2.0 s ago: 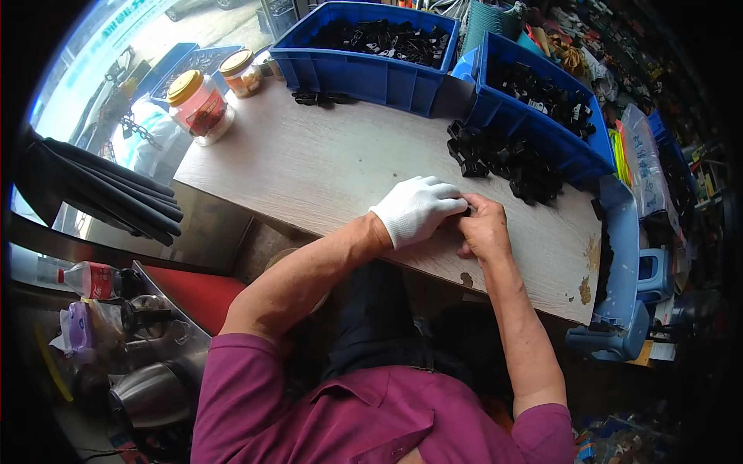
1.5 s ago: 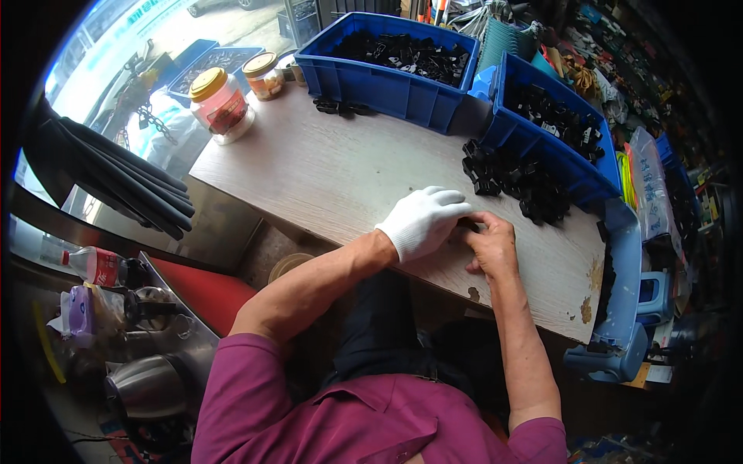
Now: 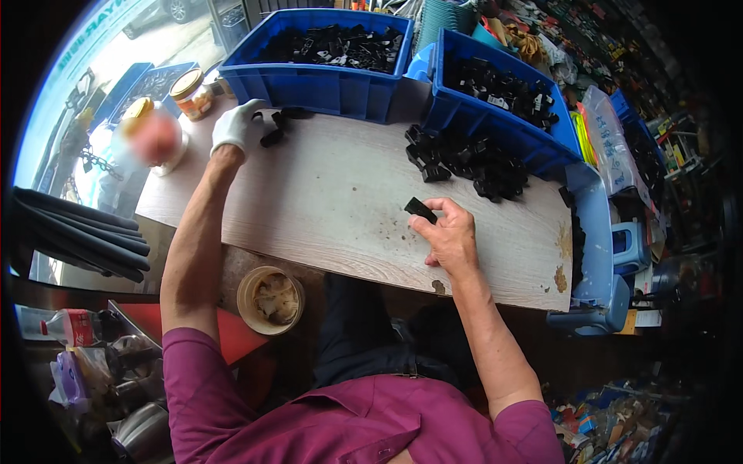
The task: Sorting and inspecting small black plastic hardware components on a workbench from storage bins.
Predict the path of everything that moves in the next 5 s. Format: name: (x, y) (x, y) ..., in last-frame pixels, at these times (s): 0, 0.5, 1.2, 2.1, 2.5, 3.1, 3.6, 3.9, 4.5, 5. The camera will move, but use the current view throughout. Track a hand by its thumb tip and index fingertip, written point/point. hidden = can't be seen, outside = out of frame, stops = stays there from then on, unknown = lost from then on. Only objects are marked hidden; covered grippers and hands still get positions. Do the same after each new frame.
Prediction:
black plastic housing: hidden hidden hidden (472, 222) (471, 221) (479, 230) (489, 224) (567, 202) hidden hidden
black plastic housing: hidden hidden hidden hidden hidden hidden hidden hidden (505, 193) (467, 205)
small black plastic clip: (257, 115) (298, 142) (386, 204) (432, 222) (465, 221) hidden hidden hidden hidden hidden
small black plastic clip: (272, 138) (272, 138) (272, 138) (272, 138) (272, 138) (272, 138) (272, 138) (302, 137) (354, 160) (459, 195)
left hand: (258, 115)/(263, 103) (355, 191)/(358, 185) (367, 202)/(376, 190) (417, 223)/(426, 205) (450, 215)/(461, 203) (459, 238)/(477, 226) (325, 144)/(321, 115) (295, 144)/(295, 130) (347, 165)/(351, 154) (453, 201)/(455, 188)
right hand: (413, 219)/(419, 211) (415, 219)/(421, 211) (544, 196)/(552, 193) (477, 221)/(480, 225) (468, 229)/(473, 216) (472, 239)/(472, 223) (487, 232)/(495, 225) (559, 203)/(561, 206) (504, 197)/(511, 199) (462, 214)/(464, 215)

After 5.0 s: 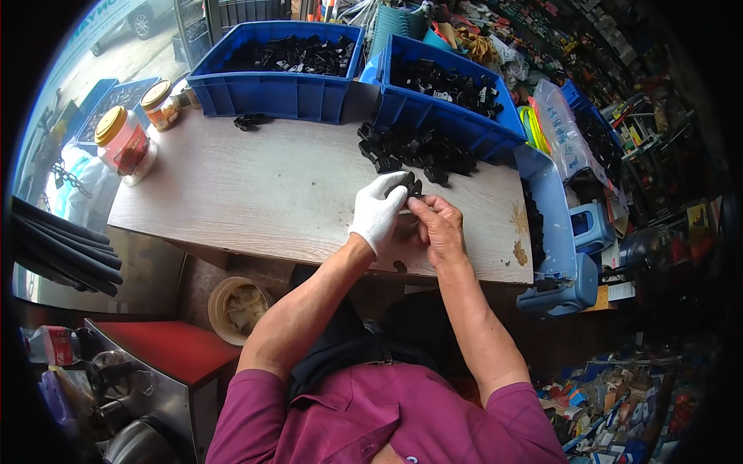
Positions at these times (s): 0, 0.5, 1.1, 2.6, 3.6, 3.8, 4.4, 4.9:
black plastic housing: (417, 190) (403, 207) (389, 201) hidden hidden hidden hidden hidden
black plastic housing: hidden hidden hidden (444, 178) (405, 189) (407, 192) stops
small black plastic clip: (407, 181) (397, 188) (384, 197) hidden hidden hidden hidden hidden
small black plastic clip: (244, 123) (244, 123) (244, 123) (297, 161) (390, 183) (400, 189) hidden hidden
left hand: (402, 188)/(404, 177) (386, 208)/(398, 198) (375, 199)/(389, 190) (289, 168)/(292, 162) (385, 189)/(390, 175) (392, 193)/(400, 182) (392, 198)/(407, 191) (387, 196)/(399, 178)
right hand: (412, 199)/(415, 200) (399, 213)/(395, 200) (390, 215)/(384, 200) (448, 178)/(452, 180) (409, 202)/(404, 182) (408, 205)/(403, 189) (410, 209)/(405, 196) (407, 208)/(410, 199)

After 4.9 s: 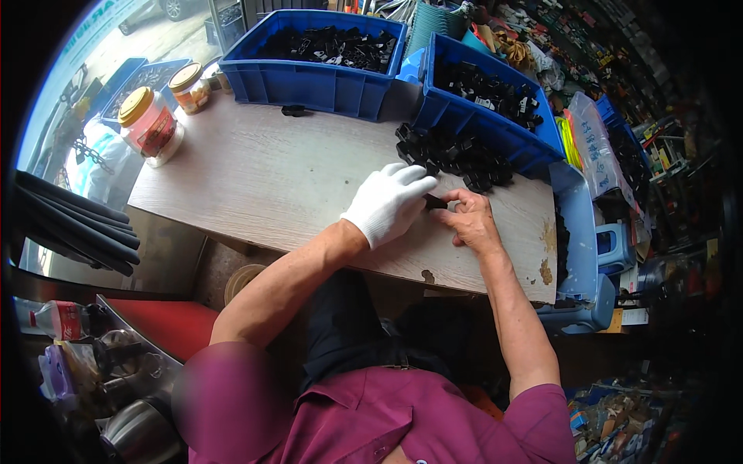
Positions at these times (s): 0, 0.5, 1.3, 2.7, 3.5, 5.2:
black plastic housing: (437, 203) (545, 201) hidden hidden hidden hidden
black plastic housing: hidden (473, 181) (473, 181) (471, 190) (428, 207) hidden
small black plastic clip: (294, 111) (315, 122) (354, 150) (393, 165) hidden hidden
left hand: (418, 200)/(432, 184) (306, 131)/(318, 118) (341, 155)/(346, 147) (387, 170)/(388, 156) (406, 217)/(420, 204) (448, 166)/(435, 139)
right hand: (437, 214)/(440, 204) (542, 197)/(547, 200) (473, 192)/(480, 176) (472, 184)/(472, 192) (420, 215)/(418, 200) (531, 212)/(528, 213)

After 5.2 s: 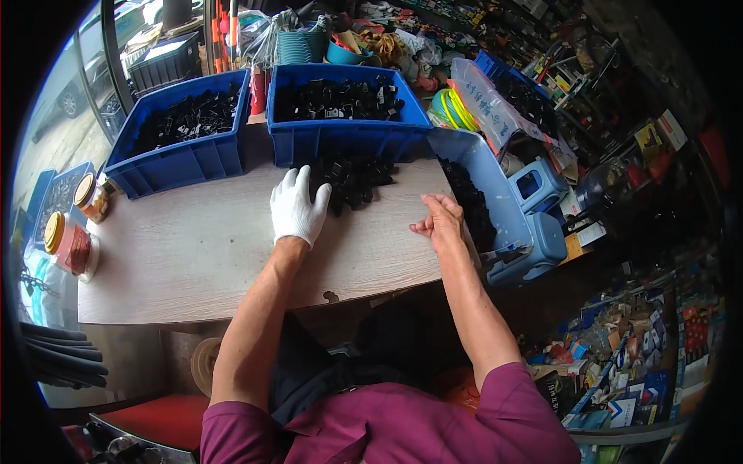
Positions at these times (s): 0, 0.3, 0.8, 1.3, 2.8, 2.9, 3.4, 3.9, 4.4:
left hand: (325, 186)/(305, 167) (319, 184)/(302, 170) (317, 183)/(299, 169) (308, 178)/(294, 169) (238, 132)/(225, 101) (235, 138)/(224, 107) (221, 139)/(214, 117) (230, 141)/(227, 120) (221, 142)/(224, 126)
right hand: (424, 194)/(423, 197) (408, 208)/(408, 208) (403, 210)/(403, 210) (400, 210)/(398, 209) (267, 224)/(268, 222) (266, 225)/(267, 224) (273, 218)/(270, 217) (278, 214)/(274, 213) (278, 211)/(277, 211)

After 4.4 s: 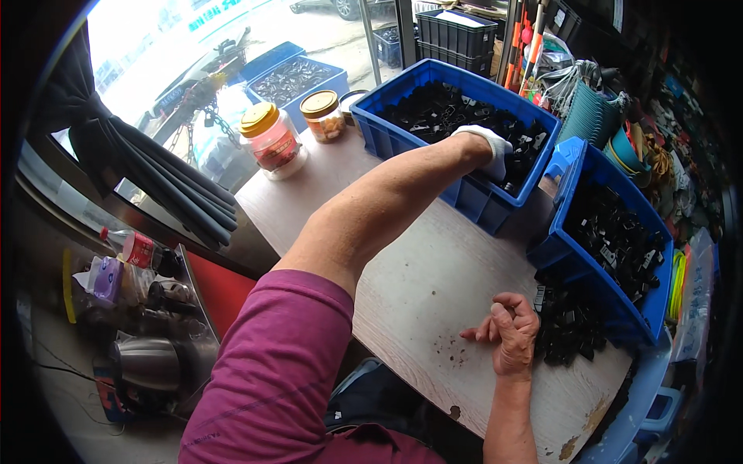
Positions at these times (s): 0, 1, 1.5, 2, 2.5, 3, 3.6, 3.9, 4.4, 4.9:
handful of black plastic clips: hidden (497, 110) (411, 150) (426, 215) (422, 220) (437, 220) (436, 226) stops
left hand: (493, 174)/(503, 156) (497, 121)/(502, 104) (429, 150)/(427, 126) (442, 216)/(442, 191) (387, 192)/(376, 172) (441, 231)/(433, 183) (518, 178)/(536, 142) (512, 165)/(521, 150) (501, 164)/(508, 154) (504, 167)/(512, 156)
right hand: (495, 305)/(494, 300) (487, 304)/(482, 298) (490, 303)/(485, 298) (491, 305)/(486, 298) (492, 305)/(487, 298) (489, 303)/(485, 296) (489, 306)/(485, 299) (485, 302)/(480, 294) stops

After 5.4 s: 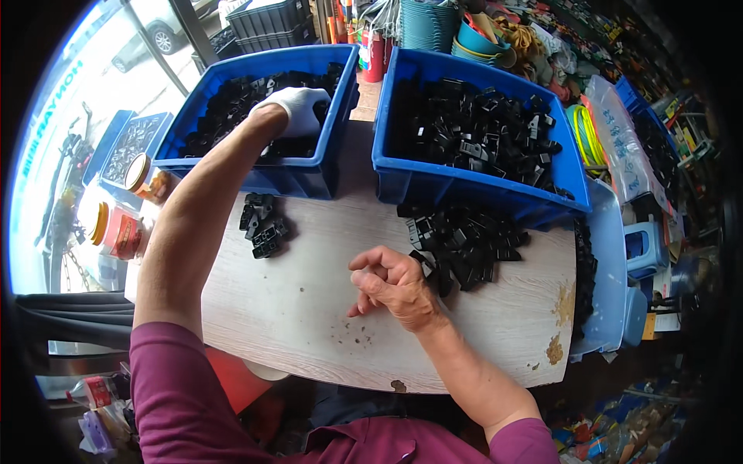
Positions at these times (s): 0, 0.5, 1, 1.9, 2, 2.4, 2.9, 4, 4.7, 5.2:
handful of black plastic clips: hidden (306, 91) (238, 84) (258, 213) (250, 218) stops
left hand: (323, 125)/(328, 101) (309, 112)/(313, 86) (259, 94)/(249, 63) (267, 214)/(245, 185) (251, 207)/(235, 182) (223, 140)/(205, 113) (259, 140)/(258, 98) (275, 136)/(268, 104) (285, 129)/(295, 107) (281, 132)/(292, 109)
right hand: (355, 275)/(350, 270) (355, 275)/(350, 268) (357, 275)/(352, 268) (361, 273)/(357, 267) (363, 273)/(356, 267) (364, 272)/(357, 266) (356, 274)/(351, 268) (368, 270)/(364, 264) stops

